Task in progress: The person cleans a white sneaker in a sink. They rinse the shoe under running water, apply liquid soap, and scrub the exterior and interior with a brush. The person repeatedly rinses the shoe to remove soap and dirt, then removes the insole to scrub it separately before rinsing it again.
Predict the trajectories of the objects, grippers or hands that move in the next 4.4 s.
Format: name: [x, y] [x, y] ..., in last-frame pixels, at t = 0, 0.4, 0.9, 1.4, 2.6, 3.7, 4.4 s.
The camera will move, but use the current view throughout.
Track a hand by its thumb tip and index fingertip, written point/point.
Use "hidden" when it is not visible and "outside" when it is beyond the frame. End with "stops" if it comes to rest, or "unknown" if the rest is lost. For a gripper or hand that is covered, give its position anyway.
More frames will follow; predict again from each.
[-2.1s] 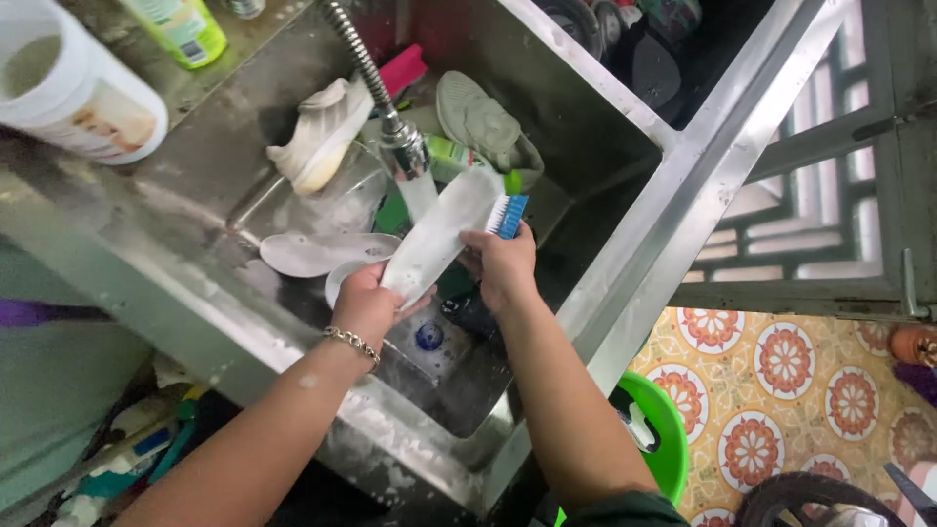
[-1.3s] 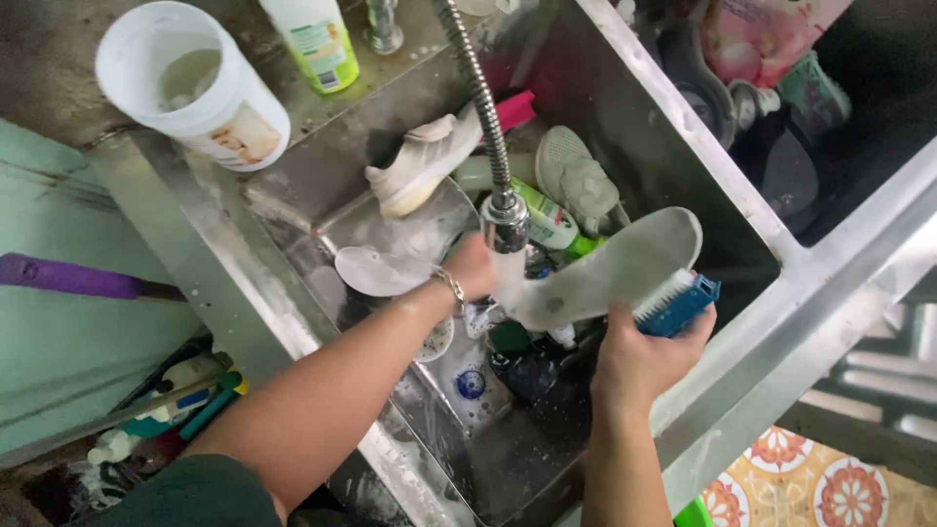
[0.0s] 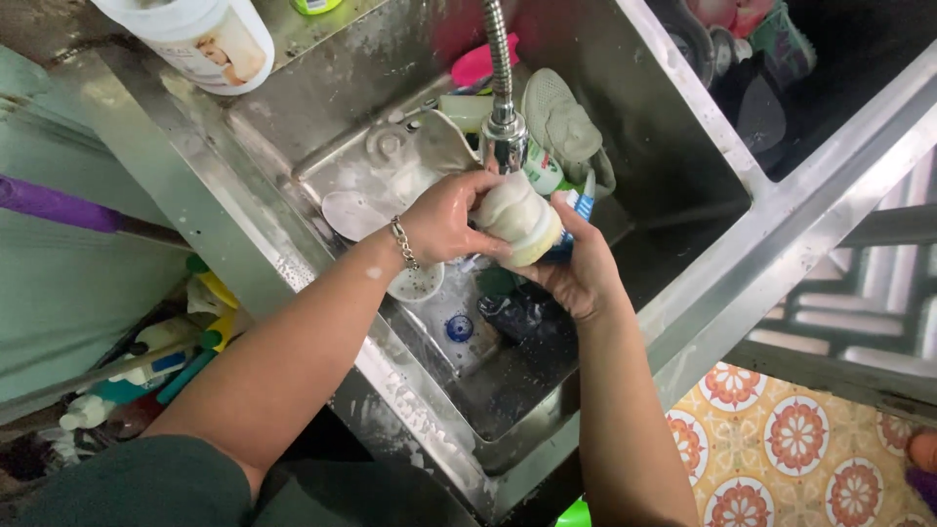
white mesh sneaker: [515, 217] [522, 188] [550, 167] [561, 172] [526, 238] [598, 240] [518, 332]
blue scrub brush: [571, 220] [580, 207] [592, 199] [606, 208] [586, 266] [661, 301] [542, 366]
left hand: [515, 257]/[513, 190] [528, 194]/[515, 202] [547, 180]/[520, 195] [551, 179]/[523, 210] [488, 178]/[491, 179] [516, 177]/[519, 178] [533, 325]/[530, 265]
right hand: [560, 188]/[529, 208] [535, 196]/[533, 202] [522, 193]/[556, 178] [532, 206]/[565, 184] [518, 281]/[540, 248] [576, 323]/[615, 268] [490, 393]/[485, 341]

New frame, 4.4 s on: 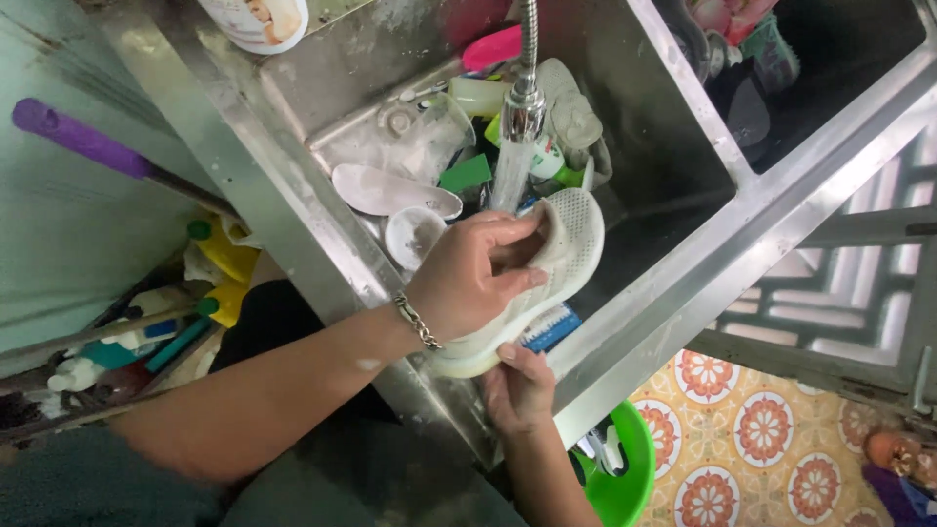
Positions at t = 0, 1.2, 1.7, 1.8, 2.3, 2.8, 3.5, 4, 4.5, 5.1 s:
white mesh sneaker: [534, 285] [549, 391] [540, 382] [539, 383] [495, 372] [533, 385] [534, 391] [521, 385] [519, 386] [545, 386]
blue scrub brush: [548, 328] [650, 348] [656, 339] [648, 332] [590, 363] [615, 349] [616, 351] [587, 379] [575, 388] [704, 372]
left hand: [549, 278]/[548, 226] [596, 369]/[587, 360] [596, 357]/[598, 332] [594, 362]/[597, 335] [540, 357]/[569, 352] [582, 373]/[564, 380] [582, 374]/[548, 383] [559, 383]/[576, 353] [563, 383]/[586, 366] [576, 375]/[597, 327]
right hand: [499, 350]/[495, 305] [705, 356]/[658, 339] [701, 332]/[664, 332] [693, 320]/[661, 328] [618, 327]/[605, 344] [648, 316]/[633, 335] [644, 319]/[633, 336] [625, 341]/[603, 357] [608, 352]/[593, 366] [772, 383]/[714, 360]

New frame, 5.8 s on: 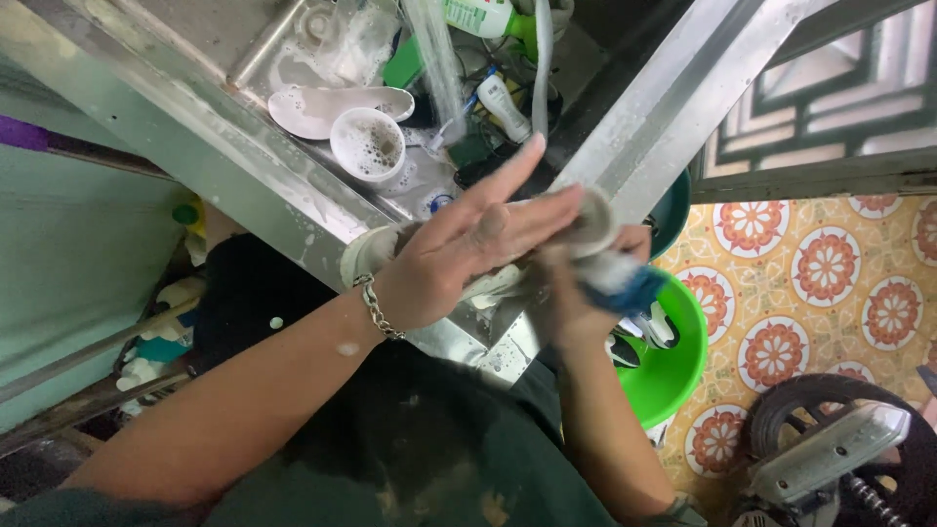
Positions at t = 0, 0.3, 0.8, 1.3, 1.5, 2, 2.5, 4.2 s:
white mesh sneaker: [483, 263] [485, 243] [410, 239] [448, 160] [463, 141] [477, 114] [484, 112] outside
blue scrub brush: [621, 284] [626, 230] [504, 116] [494, 91] [513, 75] [515, 29] [524, 29] outside
left hand: [502, 212]/[540, 141] [507, 258]/[511, 179] [457, 103]/[421, 114] [433, 6]/outside [430, 1]/[441, 18] outside outside outside
right hand: [550, 252]/[609, 255] [572, 228]/[559, 212] [465, 122]/[468, 116] [455, 141]/[477, 133] [482, 120]/[497, 109] [497, 89]/[507, 76] [507, 90]/[519, 76] outside

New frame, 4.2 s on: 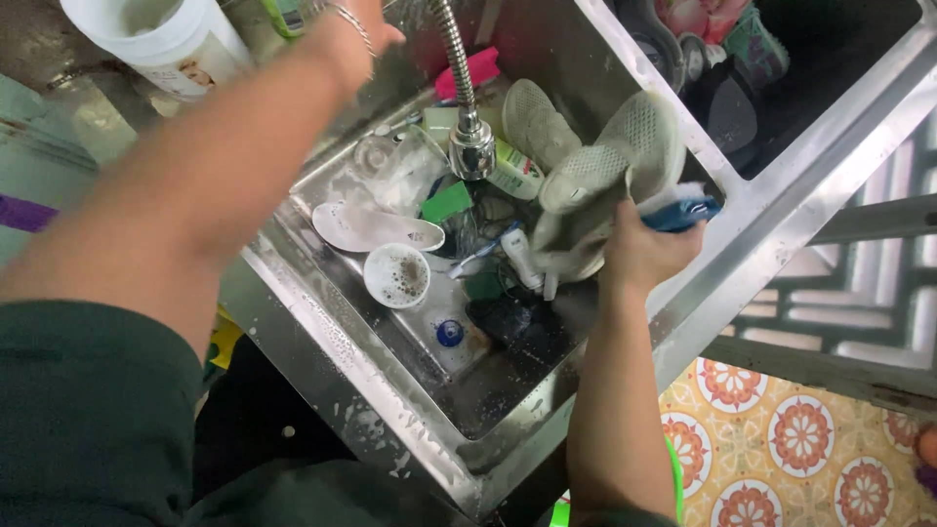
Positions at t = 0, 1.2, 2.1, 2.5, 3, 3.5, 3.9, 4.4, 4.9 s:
white mesh sneaker: [603, 183] [402, 164] [373, 136] [370, 131] [388, 135] [385, 133] [372, 140] [376, 134] [385, 159]
blue scrub brush: [676, 209] [493, 220] stops
spray bottle with green trigger: [512, 170] [529, 176] [495, 293] [488, 300] [485, 288] [549, 261] [498, 143] stops
left hand: [444, 70]/[435, 6] [365, 117]/[390, 124] [354, 142]/[379, 144] [339, 148]/[375, 125] [356, 131]/[391, 135] [332, 106]/[373, 86] [283, 94]/[359, 67] [304, 82]/[403, 75] [317, 103]/[409, 123]
right hand: [625, 208]/[661, 202] [565, 167]/[541, 184] [463, 279]/[485, 290] [444, 292]/[470, 296] [427, 286]/[442, 265] [573, 199]/[579, 208] [510, 231]/[526, 236] [578, 232]/[598, 230] [545, 217]/[557, 207]

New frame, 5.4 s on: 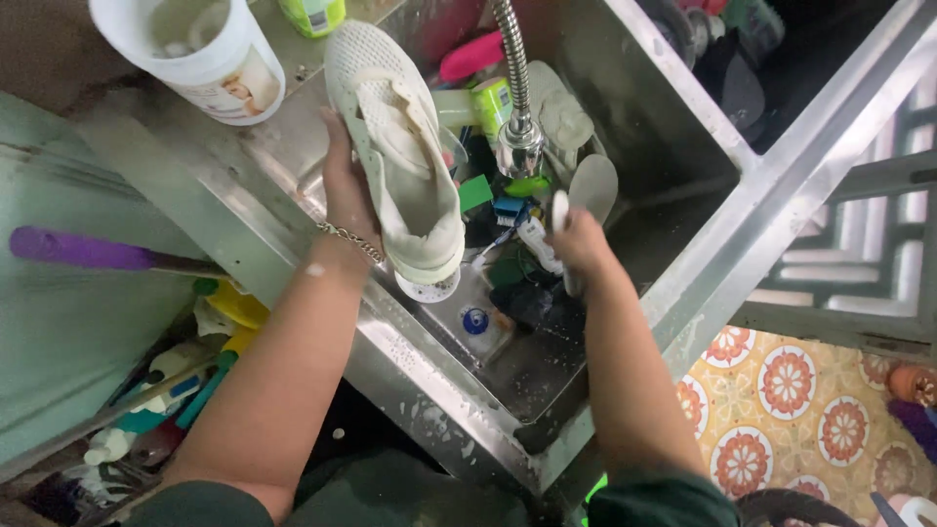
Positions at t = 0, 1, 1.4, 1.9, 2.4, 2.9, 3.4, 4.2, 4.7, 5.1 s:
white mesh sneaker: [395, 149] [518, 369] [500, 386] [504, 381] [505, 387] [501, 378] [489, 375] [501, 382] [507, 381] [500, 395]
white brush with black bristles: [562, 227] [613, 377] [621, 373] [543, 382] [555, 382] [548, 368] [525, 388] [525, 388] [634, 338] [532, 387]
left hand: [346, 110]/[425, 115] [497, 408]/[441, 426] [522, 406]/[506, 394] [520, 357]/[518, 355] [493, 357]/[526, 346] [507, 359]/[520, 352] [524, 383]/[530, 352] [528, 402]/[533, 361] [514, 372]/[503, 360] [548, 355]/[538, 347]
right hand: [547, 232]/[562, 212] [567, 364]/[582, 384] [597, 390]/[602, 370] [536, 415]/[553, 391] [552, 409]/[559, 393] [549, 387]/[561, 374] [539, 393]/[548, 379] [545, 387]/[551, 378] [631, 355]/[642, 348] [547, 407]/[558, 390]

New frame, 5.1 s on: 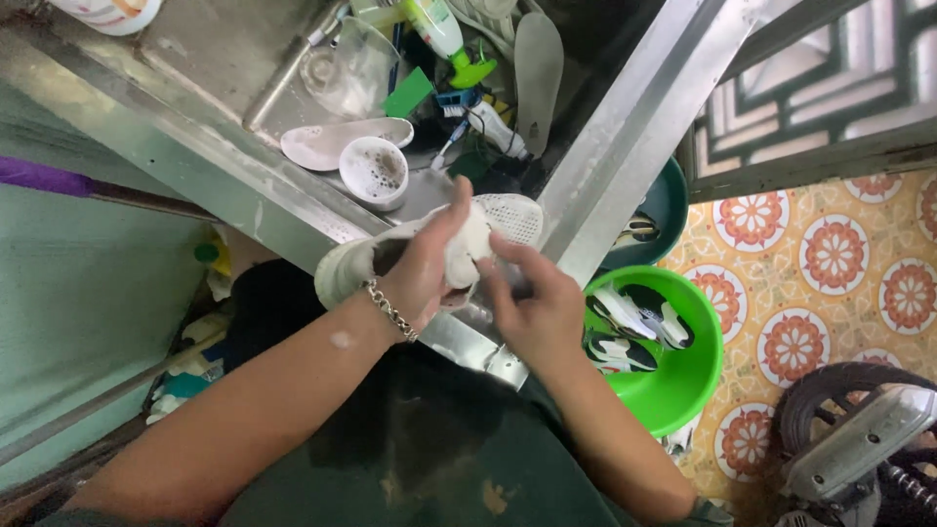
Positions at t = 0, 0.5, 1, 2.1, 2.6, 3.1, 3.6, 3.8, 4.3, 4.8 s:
white mesh sneaker: [439, 252] [447, 247] [454, 248] [464, 259] [465, 267] [457, 260] [448, 206] [398, 125] [337, 95] [417, 180]
white brush with black bristles: [476, 243] [517, 231] [557, 212] [552, 218] [571, 226] [584, 217] [527, 201] [588, 95] [557, 117] [526, 139]
left hand: [468, 193]/[477, 205] [476, 179]/[507, 194] [476, 178]/[492, 186] [533, 221]/[525, 250] [556, 292]/[548, 267] [539, 343]/[523, 263] [516, 282]/[499, 214] [398, 152]/[397, 133] [237, 37]/[290, 24] [399, 274]/[418, 220]
right hand: [495, 259]/[504, 241] [509, 259]/[522, 248] [538, 244]/[550, 236] [542, 250]/[551, 245] [563, 251]/[575, 234] [590, 234]/[596, 226] [561, 209]/[568, 193] [590, 150]/[593, 131] [393, 177]/[387, 166] [545, 180]/[537, 135]

